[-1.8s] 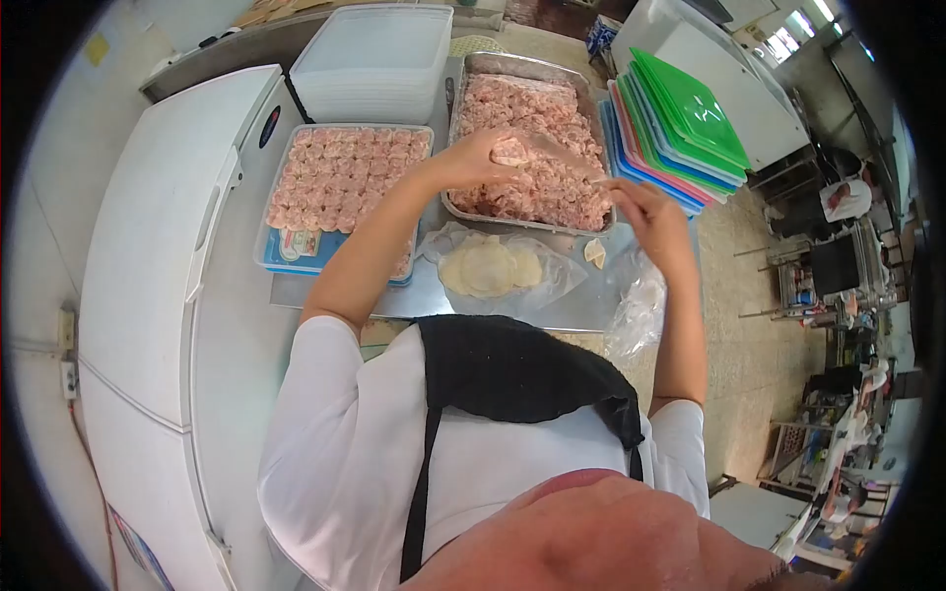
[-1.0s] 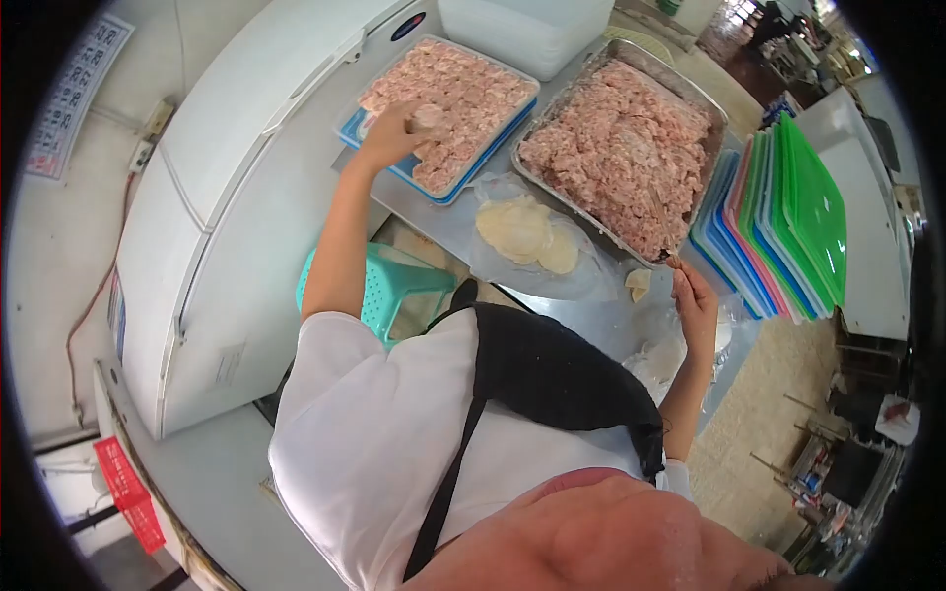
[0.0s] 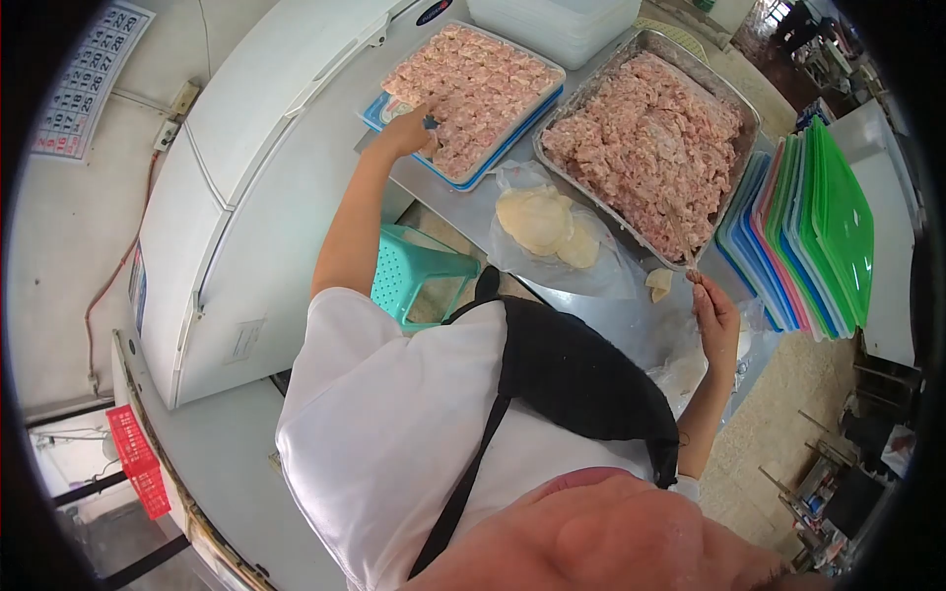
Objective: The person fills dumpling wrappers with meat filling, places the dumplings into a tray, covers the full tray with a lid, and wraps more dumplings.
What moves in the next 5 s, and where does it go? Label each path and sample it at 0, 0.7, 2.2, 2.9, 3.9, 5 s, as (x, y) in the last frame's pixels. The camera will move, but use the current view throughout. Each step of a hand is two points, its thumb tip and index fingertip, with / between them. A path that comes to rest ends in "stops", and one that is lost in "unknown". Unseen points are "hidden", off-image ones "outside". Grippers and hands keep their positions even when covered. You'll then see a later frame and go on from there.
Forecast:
wooden spatula: (678, 236) (662, 207) (674, 225) (622, 211) (605, 188) (623, 205)
meat dumpling in round wrapper: hidden hidden (558, 220) (557, 202) (567, 198) (545, 170)
left hand: (427, 137)/(435, 104) (429, 125)/(444, 97) (553, 221)/(557, 208) (553, 199)/(558, 191) (569, 194)/(582, 195) (520, 131)/(543, 144)
right hand: (697, 287)/(691, 272) (678, 255)/(676, 260) (700, 241)/(705, 245) (649, 232)/(660, 249) (623, 207)/(634, 223) (646, 214)/(651, 230)

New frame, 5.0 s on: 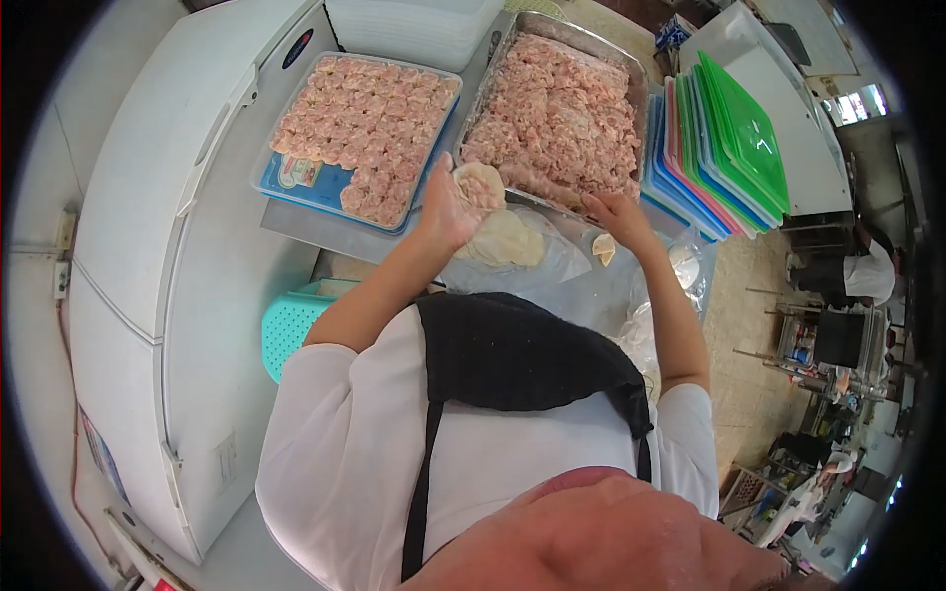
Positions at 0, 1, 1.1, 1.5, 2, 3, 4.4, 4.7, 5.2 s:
wooden spatula: (562, 195) (534, 150) (507, 159) (525, 173) (574, 166) (557, 169) (638, 177) (641, 196) (614, 181)
meat dumpling in round wrapper: (479, 186) (446, 181) (451, 194) (469, 175) (533, 143) (511, 152) (603, 156) (594, 161) (563, 152)
left hand: (441, 155)/(471, 161) (409, 162)/(432, 167) (414, 171)/(436, 178) (431, 148)/(462, 152) (478, 110)/(534, 117) (466, 111)/(512, 117) (619, 178)/(618, 111) (610, 192)/(611, 157) (581, 173)/(565, 148)
right hand: (588, 198)/(592, 209) (560, 159)/(577, 165) (533, 165)/(552, 171) (556, 191)/(557, 205) (604, 192)/(603, 176) (598, 197)/(596, 181) (674, 205)/(661, 211) (669, 215)/(660, 201) (649, 206)/(646, 187)

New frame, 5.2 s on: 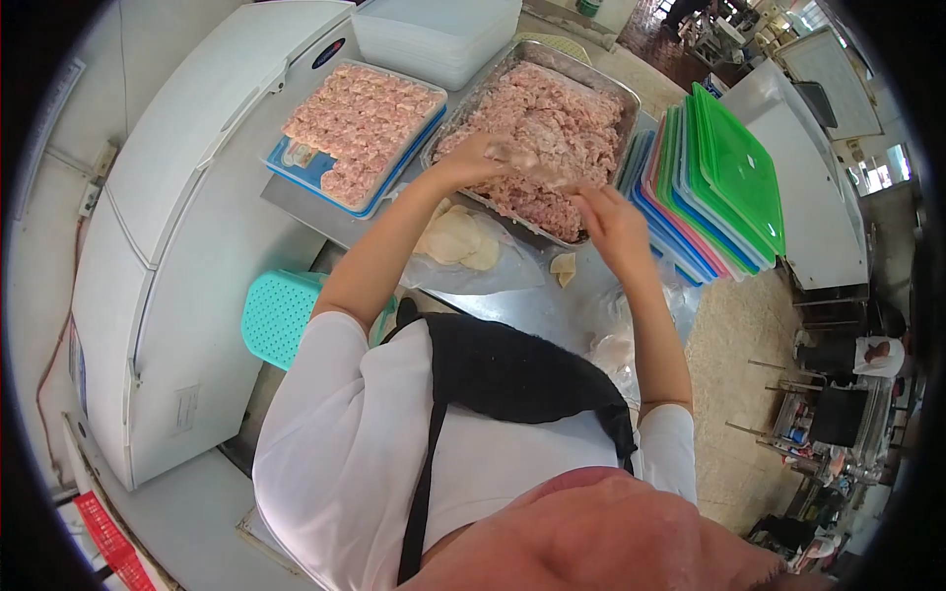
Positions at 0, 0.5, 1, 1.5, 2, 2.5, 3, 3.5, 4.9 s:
wooden spatula: (544, 176) (502, 176) (400, 140) (435, 203) (464, 229) (456, 215) (580, 198) (563, 231) (512, 210)
meat dumpling in round wrapper: (506, 152) (484, 159) (370, 130) (303, 149) (329, 155) stops
left hand: (518, 170)/(510, 150) (484, 191)/(505, 159) (373, 155)/(388, 114) (300, 165)/(301, 127) (331, 163)/(329, 128) (328, 162)/(336, 130) (319, 145)/(322, 121) (463, 245)/(471, 229) (471, 205)/(485, 206)
right hand: (581, 203)/(581, 186) (550, 212)/(550, 199) (430, 167)/(440, 149) (441, 229)/(448, 221) (457, 273)/(461, 267) (459, 244)/(467, 238) (589, 207)/(602, 218) (578, 238)/(588, 246) (524, 213)/(530, 228)

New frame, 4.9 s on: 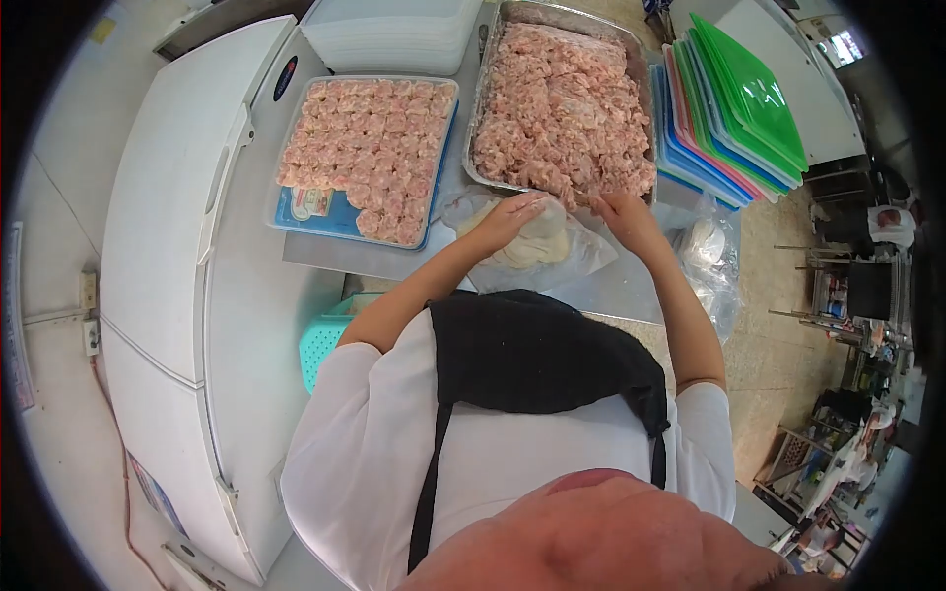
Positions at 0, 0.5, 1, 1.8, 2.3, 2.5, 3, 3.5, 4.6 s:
wooden spatula: (579, 198) (589, 142) (584, 146) (590, 149) (628, 173) (602, 180) (584, 159) (613, 171) (662, 161)
meat dumpling in round wrapper: (541, 219) (551, 134) (532, 128) (538, 119) (557, 135) (554, 144) (539, 138) (571, 149) (599, 161)
left hand: (541, 207)/(550, 200) (522, 109)/(545, 103) (498, 91)/(540, 92) (500, 80)/(543, 92) (577, 149)/(585, 93) (561, 171)/(571, 143) (552, 157)/(545, 137) (584, 175)/(580, 140) (593, 178)/(583, 92)
right hand: (595, 201)/(600, 211) (601, 152)/(588, 159) (617, 173)/(619, 158) (625, 183)/(624, 165) (655, 192)/(645, 187) (628, 204)/(622, 186) (622, 188)/(623, 176) (648, 193)/(645, 180) (690, 195)/(687, 177)

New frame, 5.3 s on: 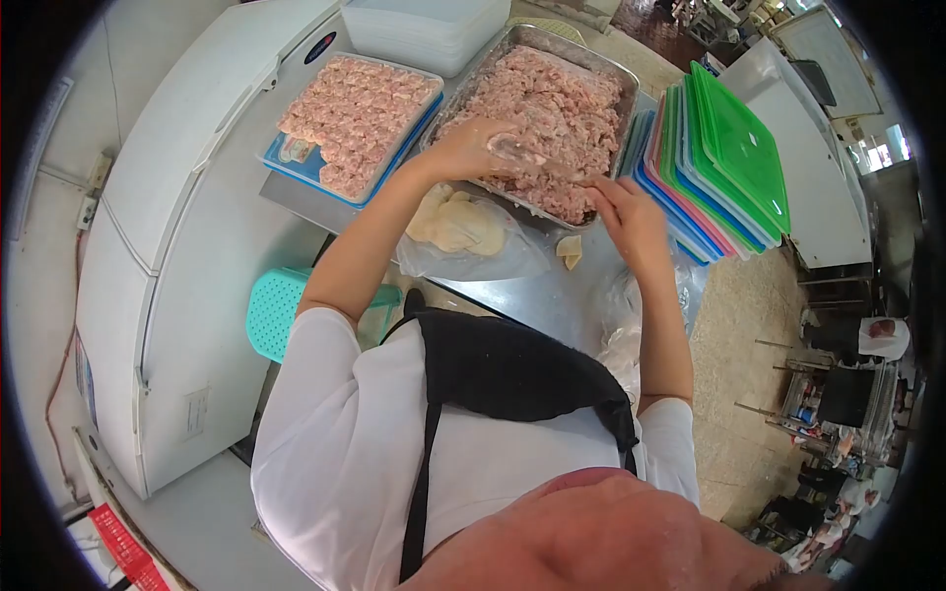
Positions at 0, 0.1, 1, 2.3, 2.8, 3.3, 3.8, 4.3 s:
wooden spatula: (556, 170) (549, 170) (367, 152) (574, 203) (570, 214) (551, 203) (527, 158) (498, 142)
meat dumpling in round wrapper: (508, 148) (502, 147) (332, 138) (317, 163) stops
meat dumpling in round wrapper: hidden hidden hidden hidden (461, 215) (467, 185) (459, 147) (466, 118)
left hand: (513, 168)/(518, 137) (507, 166)/(507, 134) (326, 164)/(338, 124) (311, 167)/(318, 142) (459, 233)/(466, 220) (464, 171)/(473, 168) (442, 119)/(469, 126) (430, 76)/(483, 93)
right hand: (590, 196)/(593, 182) (580, 197)/(586, 183) (396, 172)/(407, 160) (584, 209)/(600, 215) (584, 224)/(600, 238) (564, 205)/(566, 220) (537, 155)/(519, 175) (519, 170)/(529, 160)

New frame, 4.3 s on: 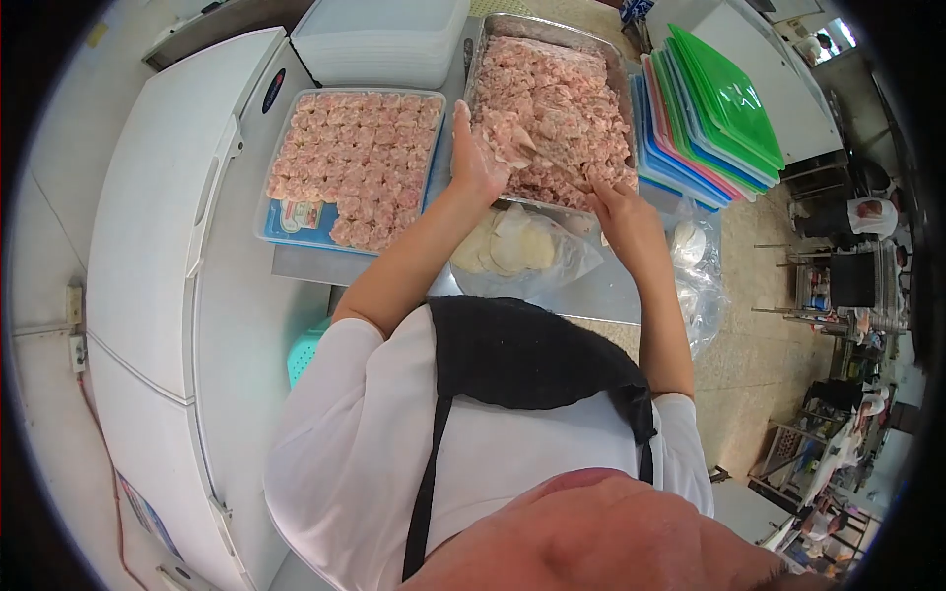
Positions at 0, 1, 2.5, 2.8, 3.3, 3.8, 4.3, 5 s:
wooden spatula: (559, 167) (621, 186) (619, 181) (547, 186) (459, 178) (521, 214) (541, 228) (638, 195)
meat dumpling in round wrapper: (504, 140) (565, 155) (542, 148) (492, 155) (372, 178) (301, 205) (327, 206) (353, 207)
left hand: (457, 103)/(513, 109) (578, 186)/(584, 134) (564, 181)/(559, 122) (510, 190)/(513, 154) (398, 206)/(391, 170) (311, 229)/(297, 192) (333, 214)/(312, 173) (369, 207)/(358, 178)
right hand: (590, 194)/(593, 180) (649, 199)/(632, 192) (646, 188)/(644, 180) (582, 203)/(576, 191) (504, 209)/(503, 187) (531, 226)/(523, 217) (569, 238)/(559, 232) (658, 200)/(669, 199)

